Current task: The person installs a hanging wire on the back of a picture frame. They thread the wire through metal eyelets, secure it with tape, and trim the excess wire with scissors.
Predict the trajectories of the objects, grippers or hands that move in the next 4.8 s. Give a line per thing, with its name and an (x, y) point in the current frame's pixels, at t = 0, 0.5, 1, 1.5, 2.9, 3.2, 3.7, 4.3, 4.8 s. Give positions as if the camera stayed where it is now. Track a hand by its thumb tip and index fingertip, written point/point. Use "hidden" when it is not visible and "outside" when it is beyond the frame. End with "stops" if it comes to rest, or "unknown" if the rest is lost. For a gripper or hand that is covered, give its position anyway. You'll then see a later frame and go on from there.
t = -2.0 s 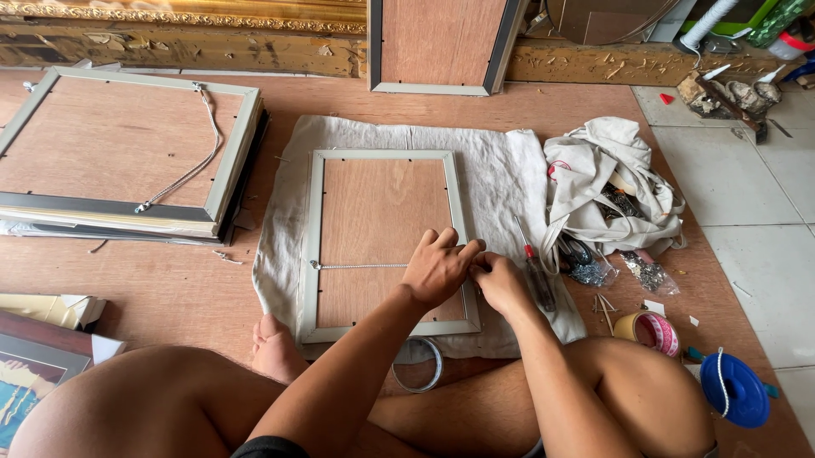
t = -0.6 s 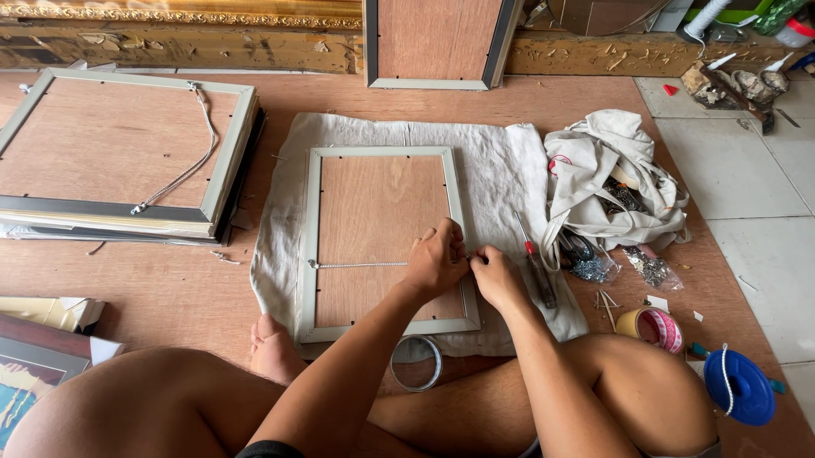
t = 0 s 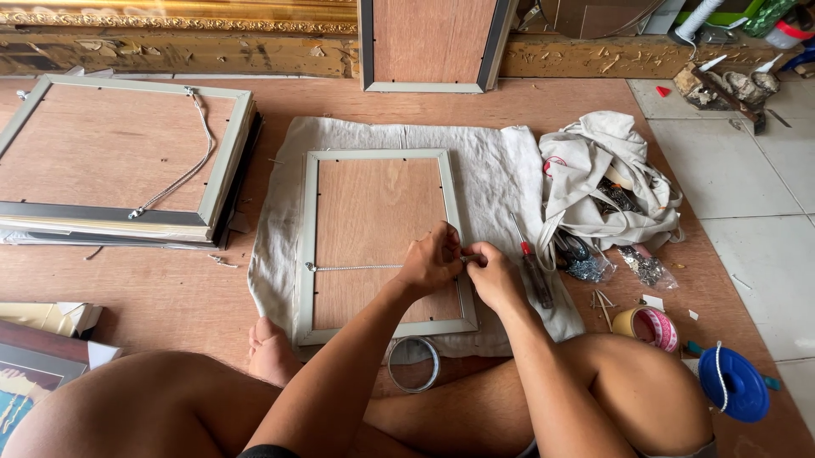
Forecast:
white hanging cord: (386, 266) (384, 266) (384, 267) (378, 272) (363, 330) (370, 327) (373, 316) (378, 291) (378, 288)
gray picture frame with plywood back: (382, 242) (382, 242) (382, 242) (382, 242) (402, 234) (401, 229) (403, 233) (398, 228) (398, 228)
left hand: (458, 266)/(455, 245) (460, 269)/(458, 252) (462, 261)/(457, 245) (440, 270)/(436, 258) (394, 321)/(408, 307) (391, 320)/(408, 307) (415, 320)/(420, 286) (448, 329)/(440, 285) (450, 323)/(440, 288)

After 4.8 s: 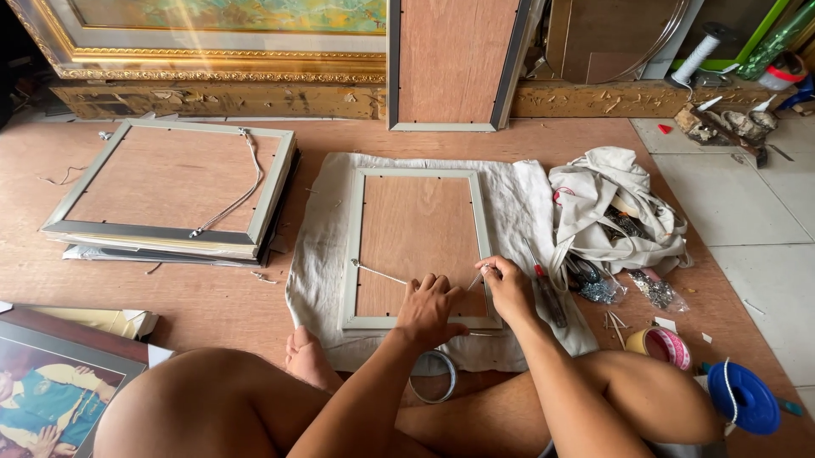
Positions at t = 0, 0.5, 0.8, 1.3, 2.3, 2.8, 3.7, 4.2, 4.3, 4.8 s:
brown tape roll: (433, 375) (433, 374) (452, 295) (460, 309) (471, 289) (477, 297) (492, 303) stops
white hanging cord: (406, 282) (415, 297) (415, 361) stops
left hand: (466, 333)/(457, 300) (446, 363)/(428, 334) (429, 293)/(435, 285) (436, 286)/(436, 301) (465, 320)/(478, 309) (465, 332)/(480, 323) (477, 340)/(498, 328) (468, 331)/(488, 321) (467, 334)/(485, 327) (479, 334)/(483, 332)
right hand: (484, 270)/(475, 267) (475, 276)/(473, 257) (483, 271)/(475, 252) (460, 345)/(478, 267) (466, 320)/(484, 269) (502, 279)/(465, 283) (514, 273)/(464, 303) (513, 273)/(463, 289) (510, 276)/(472, 290) (509, 279)/(484, 274)

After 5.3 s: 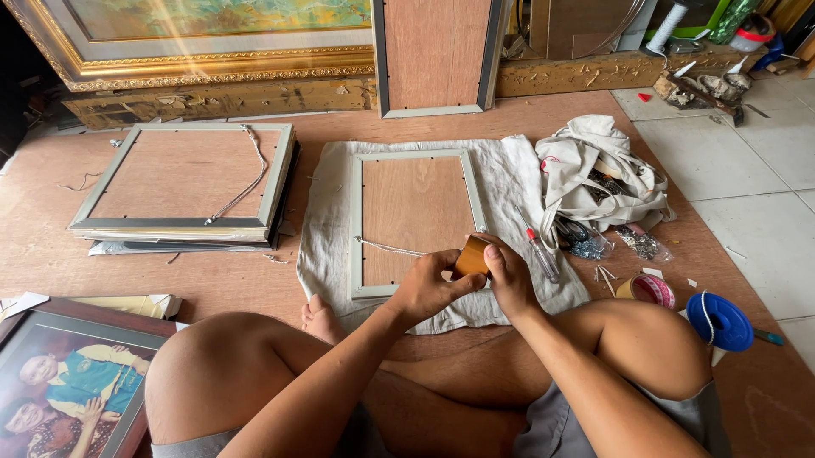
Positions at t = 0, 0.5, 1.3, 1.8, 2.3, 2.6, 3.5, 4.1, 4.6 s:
brown tape roll: (474, 257) (462, 258) (480, 251) (474, 246) (450, 242) (448, 244) (452, 255) (451, 257) (447, 251)
left hand: (482, 282)/(468, 282) (475, 281)/(461, 270) (461, 271)/(472, 265) (471, 265)/(476, 262) (456, 265)/(459, 261) (452, 267)/(457, 265) (454, 279)/(453, 283) (456, 280)/(457, 283) (450, 273)/(454, 275)
right hand: (490, 244)/(472, 233) (489, 237)/(477, 223) (505, 226)/(470, 246) (497, 237)/(484, 233) (462, 269)/(486, 242) (468, 261)/(487, 238) (482, 264)/(494, 256) (481, 262)/(489, 248) (475, 263)/(485, 241)

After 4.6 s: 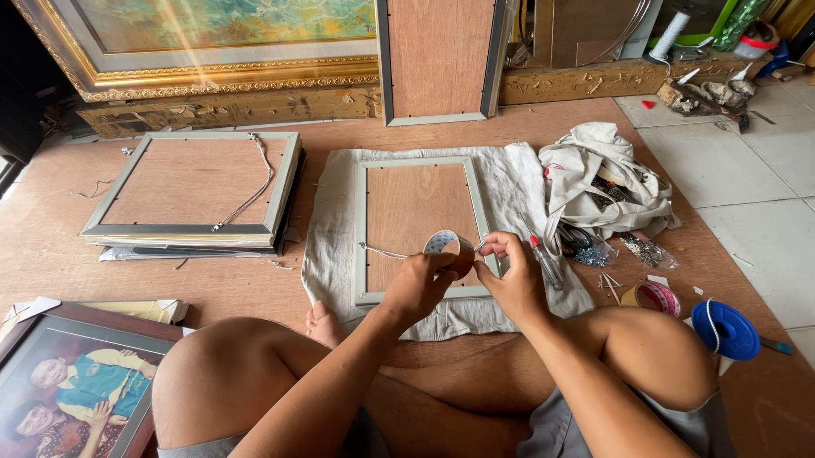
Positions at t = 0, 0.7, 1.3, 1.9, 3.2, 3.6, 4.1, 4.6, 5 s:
brown tape roll: (450, 253) (449, 254) (448, 254) (447, 256) (451, 260) (441, 257) (443, 262) (443, 267) (445, 269)
right hand: (478, 265)/(487, 244) (483, 268)/(493, 267) (478, 260)/(477, 240) (478, 265)/(479, 244) (477, 270)/(479, 261) (470, 267)/(473, 248) (468, 268)/(469, 268) (456, 272)/(468, 273) (458, 270)/(462, 264)

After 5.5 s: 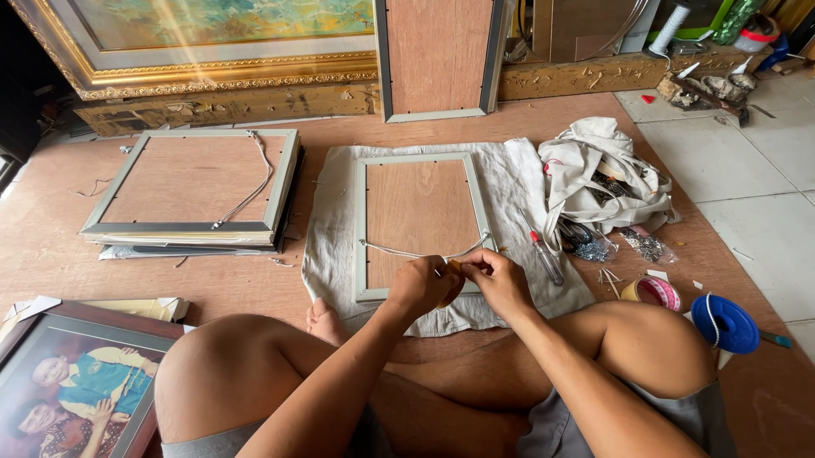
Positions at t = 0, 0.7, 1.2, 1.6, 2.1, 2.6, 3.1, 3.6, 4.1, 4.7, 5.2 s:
brown tape roll: (446, 280) (448, 275) (450, 276) (451, 276) (455, 280) (448, 279) (441, 325) stops
small piece of brown tape: hidden hidden hidden hidden hidden (469, 254) (483, 240) (455, 266) (469, 228) (500, 197) (485, 210)
left hand: (453, 280)/(445, 281) (456, 279)/(449, 277) (457, 280)/(453, 278) (458, 277)/(455, 278) (458, 263)/(460, 271) (451, 254)/(451, 266) (468, 303)/(451, 304) (451, 262)/(451, 263) (443, 228)/(447, 231) (479, 230)/(475, 203) (474, 227)/(474, 227)
right hand: (453, 264)/(455, 263) (463, 261)/(461, 260) (459, 262)/(476, 255) (457, 258)/(455, 257) (462, 252)/(463, 252) (472, 241)/(472, 242) (486, 241)/(487, 232) (444, 276)/(456, 236) (471, 230)/(473, 235) (504, 191)/(503, 196) (486, 207)/(493, 210)

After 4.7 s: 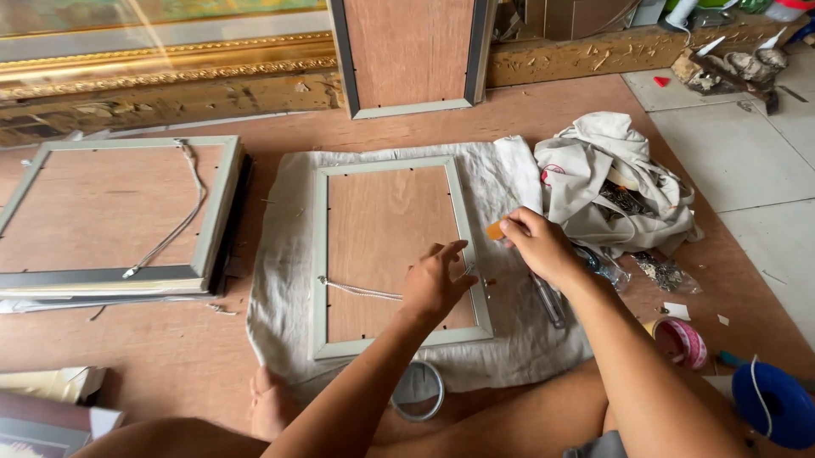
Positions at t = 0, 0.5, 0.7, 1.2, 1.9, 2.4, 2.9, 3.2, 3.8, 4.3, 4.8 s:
small piece of brown tape: (495, 232) (477, 254) (472, 262) (465, 262) (457, 264) (461, 268) (463, 268) (463, 271) (460, 264) stops
left hand: (469, 279)/(464, 243) (464, 268)/(464, 267) (456, 269)/(454, 267) (451, 264)/(450, 267) (453, 264)/(451, 267) (451, 261)/(449, 267) (449, 271)/(446, 274) (454, 284)/(451, 273) (456, 270)/(453, 268) (453, 265)/(454, 267) (452, 264)/(453, 266)
right hand: (501, 225)/(499, 229) (478, 250)/(486, 253) (472, 266)/(484, 263) (458, 275)/(478, 265) (453, 272)/(453, 259) (465, 267)/(468, 266) (462, 267)/(464, 267) (466, 269)/(464, 269) (466, 264)/(464, 267) (472, 256)/(473, 250) (478, 271)/(473, 271)

